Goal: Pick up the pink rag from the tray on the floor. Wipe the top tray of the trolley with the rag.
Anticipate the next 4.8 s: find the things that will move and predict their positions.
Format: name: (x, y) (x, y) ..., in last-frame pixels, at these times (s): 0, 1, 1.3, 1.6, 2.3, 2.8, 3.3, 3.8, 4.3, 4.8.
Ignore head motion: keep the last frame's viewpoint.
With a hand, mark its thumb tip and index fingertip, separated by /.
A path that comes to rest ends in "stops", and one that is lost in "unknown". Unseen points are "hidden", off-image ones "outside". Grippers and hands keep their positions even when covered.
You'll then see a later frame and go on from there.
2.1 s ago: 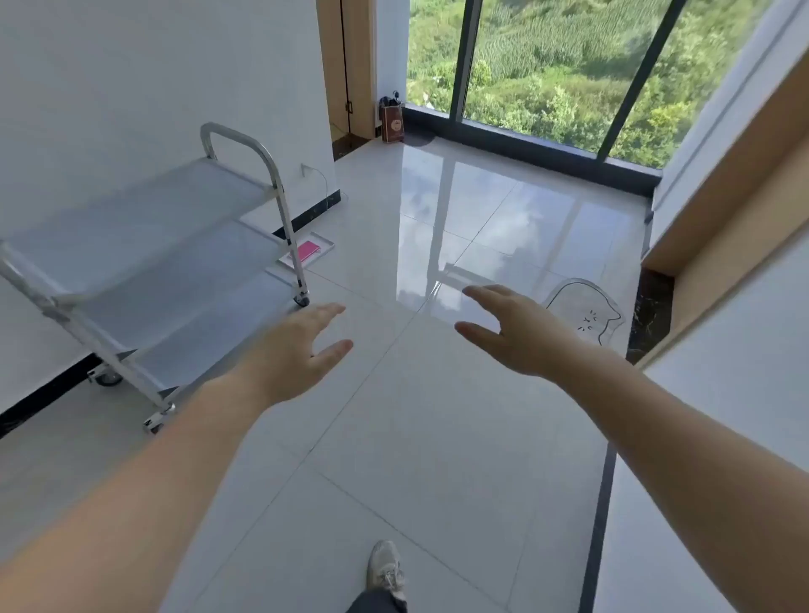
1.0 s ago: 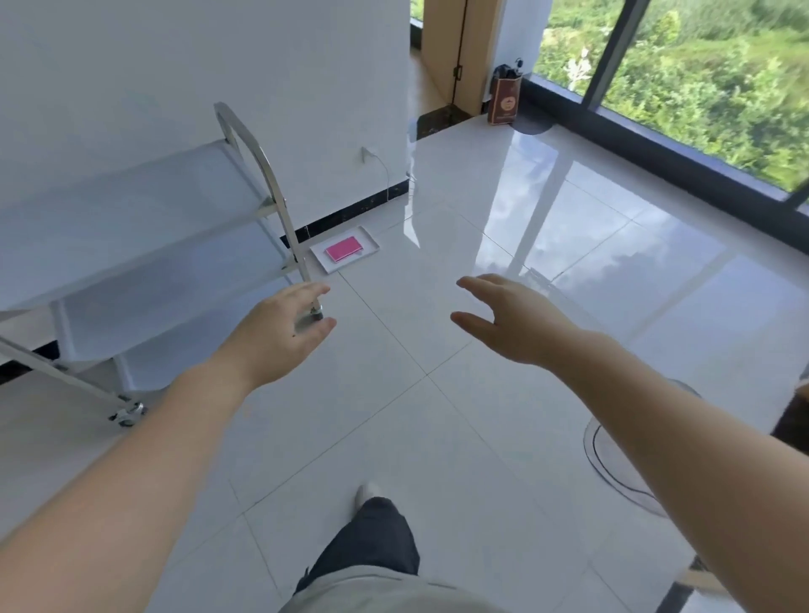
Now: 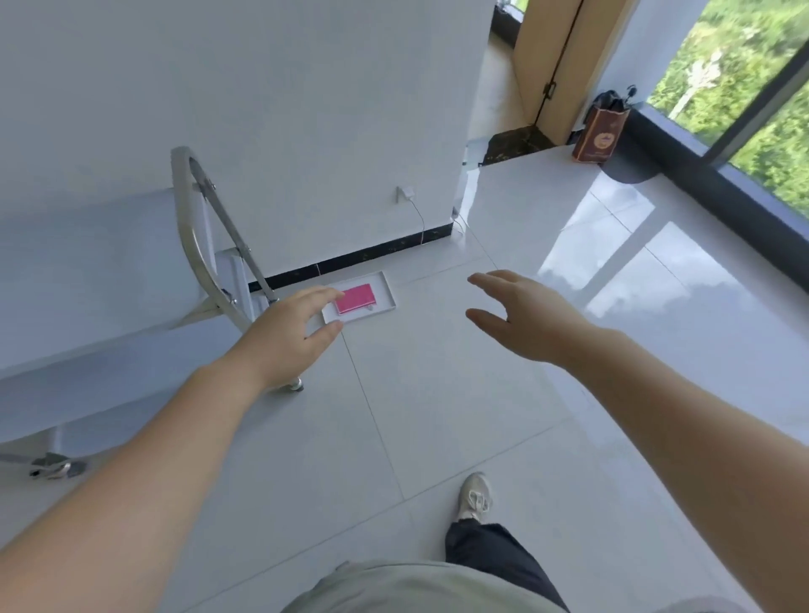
pink rag: (355, 298) (355, 298) (355, 298) (355, 298) (355, 298) (355, 298) (331, 257) (265, 84) outside (129, 18)
left hand: (338, 320)/(342, 290) (315, 163)/(313, 152) (309, 164)/(305, 155) (317, 183)/(308, 177) (332, 278)/(325, 271) (337, 293)/(330, 285) (317, 261)/(309, 252) (251, 95)/(244, 80) outside outside
right hand: (471, 309)/(470, 272) (388, 136)/(380, 128) (368, 135)/(359, 129) (364, 154)/(353, 154) (369, 274)/(364, 272) (370, 292)/(368, 292) (340, 248)/(338, 255) (276, 60)/(269, 67) outside outside

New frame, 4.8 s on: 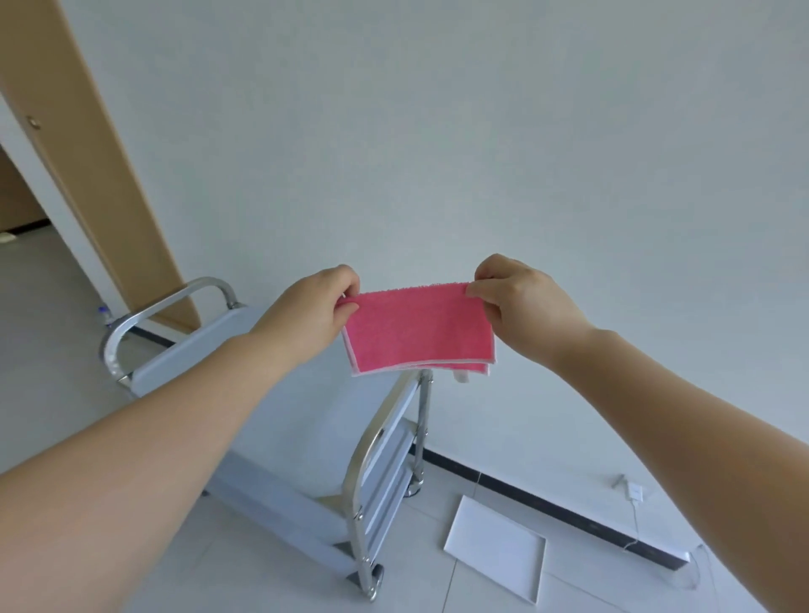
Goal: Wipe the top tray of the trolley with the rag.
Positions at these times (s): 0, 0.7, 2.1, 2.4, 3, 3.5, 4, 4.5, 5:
pink rag: (420, 329) (275, 397) (303, 458) (307, 450) (358, 398) (382, 380) (336, 394) (288, 431) (281, 432)
left hand: (353, 301)/(348, 297) (235, 370)/(237, 374) (260, 429)/(282, 419) (259, 428)/(279, 419) (264, 428)/(284, 419) (264, 428)/(286, 417) (264, 426)/(285, 416) (264, 420)/(284, 409) (231, 407)/(245, 406)
right hand: (495, 292)/(474, 299) (330, 389)/(320, 395) (292, 476)/(305, 457) (298, 469)/(310, 444) (357, 402)/(374, 388) (381, 376)/(399, 366) (329, 397)/(346, 384) (278, 439)/(299, 422) (274, 441)/(293, 422)

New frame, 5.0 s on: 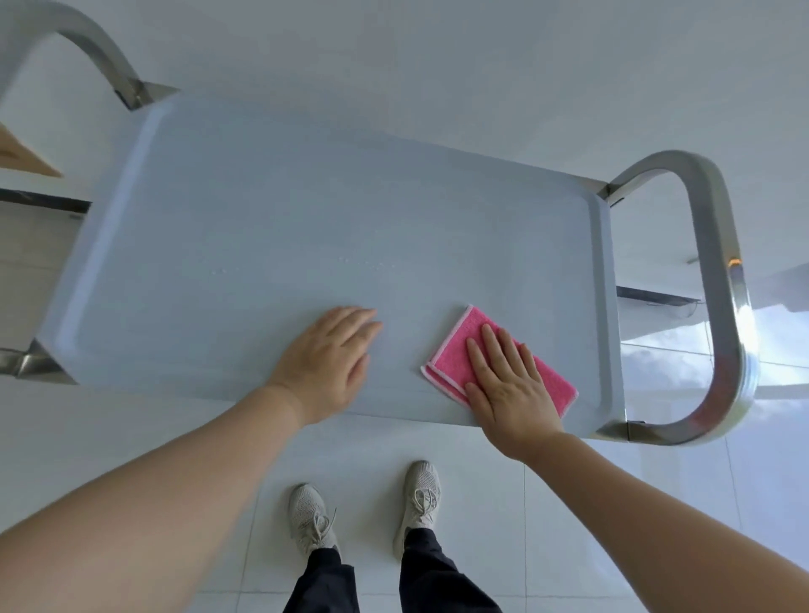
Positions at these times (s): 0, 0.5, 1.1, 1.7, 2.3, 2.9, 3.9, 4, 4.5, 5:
pink rag: (498, 372) (488, 364) (516, 244) (480, 228) (423, 355) (397, 309) (405, 194) (391, 211) (357, 322) (322, 335)
left hand: (364, 353)/(368, 332) (327, 358)/(334, 326) (326, 357)/(336, 325) (329, 353)/(336, 321) (329, 350)/(339, 316) (267, 324)/(283, 306) (272, 328)/(289, 308) (271, 327)/(290, 307) (250, 325)/(268, 309) (157, 321)/(173, 300)
right hand: (470, 380)/(474, 336) (460, 374)/(443, 333) (488, 235)/(490, 200) (450, 209)/(466, 181) (393, 338)/(406, 296) (373, 303)/(369, 264) (380, 187)/(387, 154) (366, 207)/(372, 172) (327, 323)/(331, 278) (295, 343)/(281, 301)

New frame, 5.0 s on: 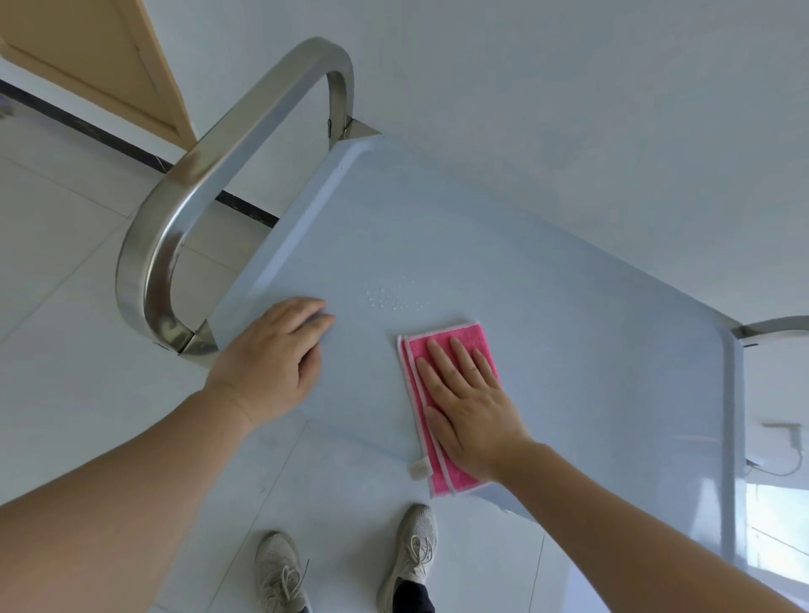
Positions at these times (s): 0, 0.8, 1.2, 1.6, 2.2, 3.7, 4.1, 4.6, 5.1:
pink rag: (455, 406) (489, 240) (446, 265) (394, 358) (410, 305) (365, 200) (346, 234) (304, 294) (266, 365)
left hand: (316, 342)/(324, 322) (313, 341)/(324, 322) (313, 343)/(323, 323) (313, 344)/(324, 321) (313, 341)/(324, 321) (304, 350)/(321, 323) (297, 351)/(312, 335) (274, 342)/(280, 328) (185, 499)/(209, 474)
right hand: (427, 405)/(421, 356) (467, 228)/(474, 197) (420, 258)/(422, 221) (363, 355)/(362, 308) (385, 296)/(383, 254) (334, 200)/(323, 160) (314, 234)/(304, 193) (273, 306)/(254, 255) (225, 384)/(206, 326)

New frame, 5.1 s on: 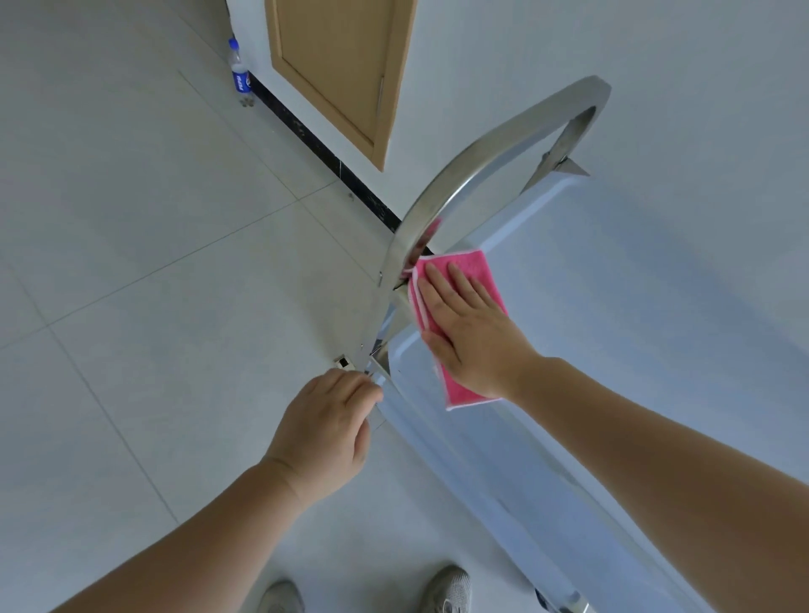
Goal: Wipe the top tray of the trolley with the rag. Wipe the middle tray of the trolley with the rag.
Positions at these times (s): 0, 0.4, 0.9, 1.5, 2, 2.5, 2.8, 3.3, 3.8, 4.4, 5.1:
pink rag: (461, 326) (419, 305) (441, 299) (569, 392) (694, 504) outside outside hidden hidden outside outside
left hand: (355, 416)/(371, 406) (300, 455)/(330, 433) (302, 487)/(330, 469) (408, 545)/(438, 532) (525, 604)/(560, 598) outside outside unknown
right hand: (423, 328)/(421, 274) (420, 354)/(389, 317) (415, 351)/(396, 304) (542, 439)/(520, 394) (663, 541)/(628, 490) outside outside unknown

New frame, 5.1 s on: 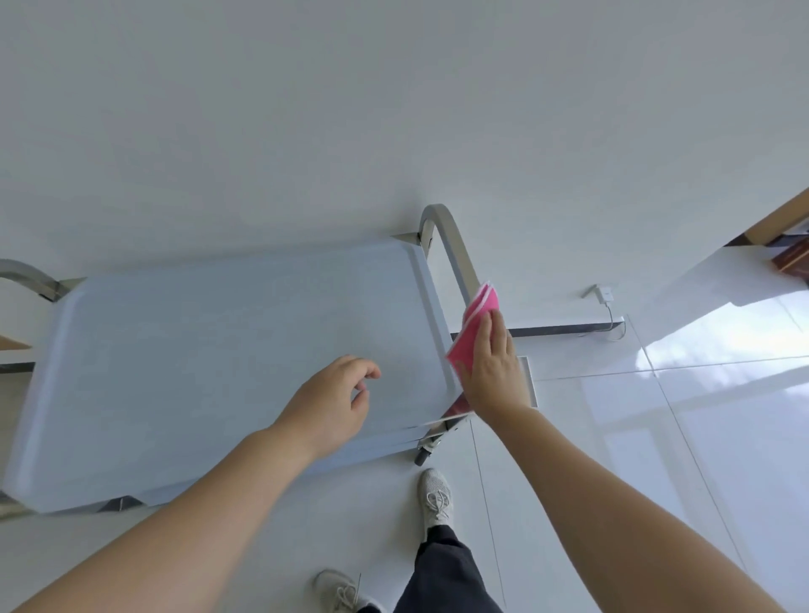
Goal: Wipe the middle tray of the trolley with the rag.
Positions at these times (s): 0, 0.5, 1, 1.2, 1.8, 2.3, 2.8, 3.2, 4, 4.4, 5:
pink rag: (475, 331) (468, 321) (435, 234) (428, 228) (363, 210) (67, 345) outside outside outside outside (15, 288)
left hand: (360, 387)/(377, 375) (343, 362)/(361, 354) (334, 288)/(348, 279) (328, 287)/(340, 277) (270, 271)/(280, 256) (20, 325)/(27, 334) outside outside outside outside outside/(6, 275)
right hand: (461, 358)/(488, 317) (470, 318)/(489, 296) (433, 244)/(450, 210) (441, 247)/(435, 234) (350, 195)/(366, 207) (50, 327)/(26, 326) outside outside outside (34, 272)/(34, 271) (56, 265)/(60, 264)

